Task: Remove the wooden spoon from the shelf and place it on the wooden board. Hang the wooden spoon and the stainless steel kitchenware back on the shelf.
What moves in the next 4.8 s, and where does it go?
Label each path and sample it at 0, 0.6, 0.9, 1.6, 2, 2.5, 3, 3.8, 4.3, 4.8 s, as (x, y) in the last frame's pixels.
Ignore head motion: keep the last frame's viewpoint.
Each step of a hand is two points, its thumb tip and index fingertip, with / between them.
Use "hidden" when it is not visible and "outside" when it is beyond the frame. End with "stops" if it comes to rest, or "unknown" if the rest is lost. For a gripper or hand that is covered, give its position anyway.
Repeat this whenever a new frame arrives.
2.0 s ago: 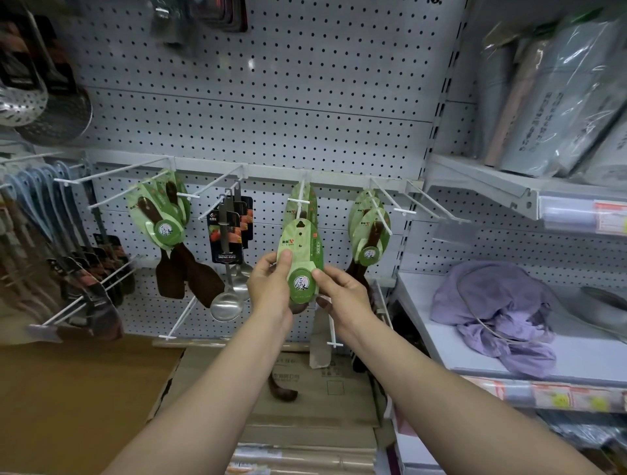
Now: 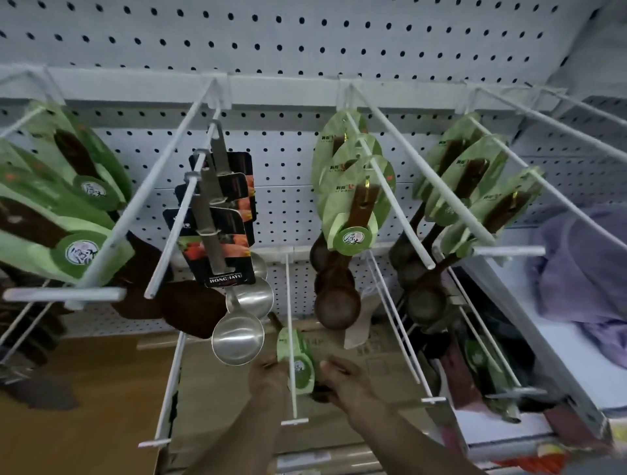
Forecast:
dark wooden spoon with green card: (298, 366) (290, 352) (290, 354) hidden hidden hidden hidden hidden (289, 364) (289, 364)
left hand: (287, 363)/(284, 358) (324, 370)/(323, 372) (345, 381)/(344, 387) (465, 293)/(442, 277) (499, 210)/(448, 191) (487, 168)/(473, 154) (479, 166)/(498, 154) (362, 277)/(365, 247) (290, 190)/(314, 169) (315, 158)/(344, 149)
right hand: (318, 369)/(323, 364) (355, 367)/(345, 379) (390, 382)/(383, 405) (517, 320)/(488, 325) (608, 222)/(544, 214) (560, 180)/(504, 183) (549, 165)/(496, 173) (523, 276)/(506, 257) (420, 172)/(394, 165) (407, 166)/(376, 175)

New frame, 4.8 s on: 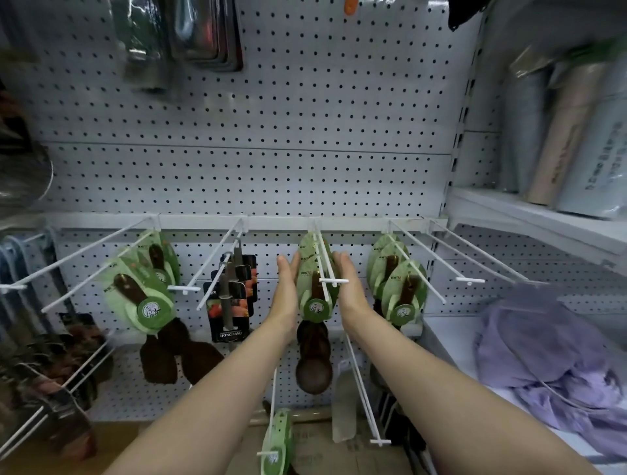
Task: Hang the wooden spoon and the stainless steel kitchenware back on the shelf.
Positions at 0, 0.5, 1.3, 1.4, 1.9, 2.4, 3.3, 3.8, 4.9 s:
left hand: (287, 256)/(308, 253) (284, 255)/(300, 251) (203, 332)/(234, 327) (185, 332)/(212, 328) (179, 292)/(205, 280) (192, 281)/(219, 271) (185, 293)/(205, 276) (191, 289)/(213, 275) (97, 292)/(103, 293)
right hand: (341, 260)/(322, 265) (341, 258)/(325, 258) (343, 319)/(355, 308) (322, 322)/(324, 312) (242, 281)/(246, 273) (238, 269)/(236, 272) (229, 299)/(246, 283) (231, 285)/(240, 278) (156, 297)/(175, 300)

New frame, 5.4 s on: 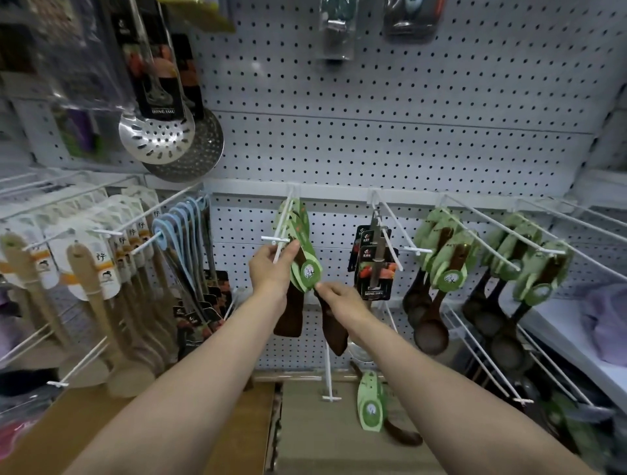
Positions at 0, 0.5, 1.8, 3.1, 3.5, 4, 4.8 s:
dark wooden spatula with green card: (316, 291) (320, 302) (287, 324) (280, 290) (277, 283) (282, 288) (284, 287)
left hand: (297, 243)/(289, 246) (296, 243)/(294, 248) (287, 244)/(285, 245) (252, 240)/(276, 236) (250, 236)/(271, 229) (254, 231)/(276, 225) (231, 245)/(248, 240)
right hand: (316, 282)/(312, 283) (314, 295)/(318, 299) (281, 314)/(291, 319) (304, 248)/(295, 242) (311, 238)/(305, 231) (304, 228)/(292, 228) (316, 252)/(313, 245)

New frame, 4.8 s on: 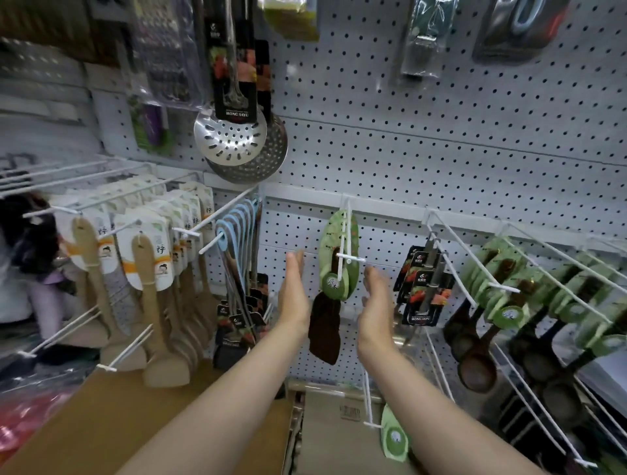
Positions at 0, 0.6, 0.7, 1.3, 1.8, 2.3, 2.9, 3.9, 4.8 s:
steel spatula with blue handle: (243, 309) (243, 309) (243, 309) (238, 316) (239, 325) (243, 345) (195, 347) (210, 318) (210, 310)
left hand: (289, 252)/(301, 248) (202, 271)/(213, 275) (207, 257)/(216, 264) (227, 252)/(231, 259) (229, 251)/(230, 261) (229, 250)/(232, 260) (219, 246)/(222, 261) (224, 249)/(224, 255) (204, 202)/(242, 207)
right hand: (374, 270)/(367, 261) (266, 296)/(261, 297) (262, 295)/(261, 297) (246, 323)/(253, 337) (247, 333)/(252, 353) (250, 346)/(253, 361) (196, 342)/(202, 358) (224, 302)/(232, 314) (256, 212)/(248, 216)

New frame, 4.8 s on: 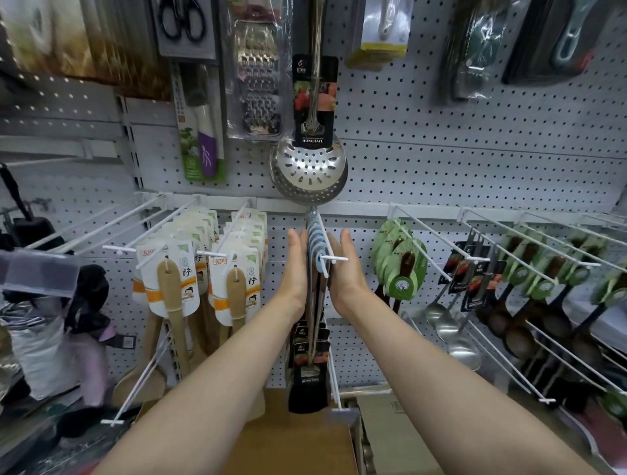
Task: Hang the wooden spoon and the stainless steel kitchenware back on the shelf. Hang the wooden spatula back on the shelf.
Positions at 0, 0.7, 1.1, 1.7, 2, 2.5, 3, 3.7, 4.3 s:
left hand: (297, 229)/(325, 229) (297, 216)/(328, 222) (299, 238)/(321, 234) (300, 226)/(336, 230) (303, 236)/(327, 237) (299, 237)/(330, 239) (302, 236)/(333, 237) (233, 336)/(265, 332) (185, 293)/(210, 291)
right hand: (341, 231)/(319, 237) (336, 219)/(306, 229) (335, 237)/(307, 240) (335, 234)/(309, 239) (335, 236)/(310, 240) (341, 238)/(320, 241) (337, 239)/(314, 248) (340, 308)/(322, 304) (258, 332)/(250, 339)

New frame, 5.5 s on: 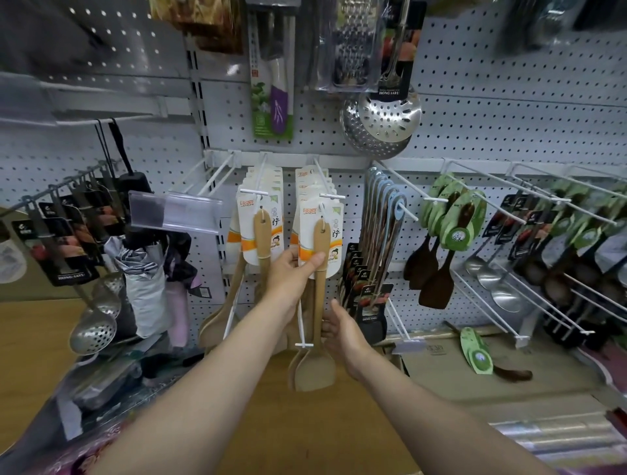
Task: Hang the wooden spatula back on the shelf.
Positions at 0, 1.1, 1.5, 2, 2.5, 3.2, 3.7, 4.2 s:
light wooden spatula with white card: (318, 304) (310, 299) (311, 297) (316, 302) (325, 314) (341, 326) (340, 321) (347, 319)
light wooden spatula with white card: hidden hidden hidden (299, 300) (292, 314) (315, 332) (314, 327) (324, 325)
left hand: (323, 254)/(318, 252) (286, 253)/(297, 268) (282, 266)/(300, 276) (279, 282)/(307, 296) (266, 296)/(300, 312) (280, 302)/(310, 316) (280, 305)/(309, 318) (290, 294)/(317, 318)
right hand: (331, 304)/(314, 317) (340, 296)/(313, 307) (330, 291)/(309, 298) (325, 297)/(305, 305) (329, 306)/(311, 316) (354, 312)/(328, 329) (352, 309)/(327, 329) (360, 307)/(335, 327)

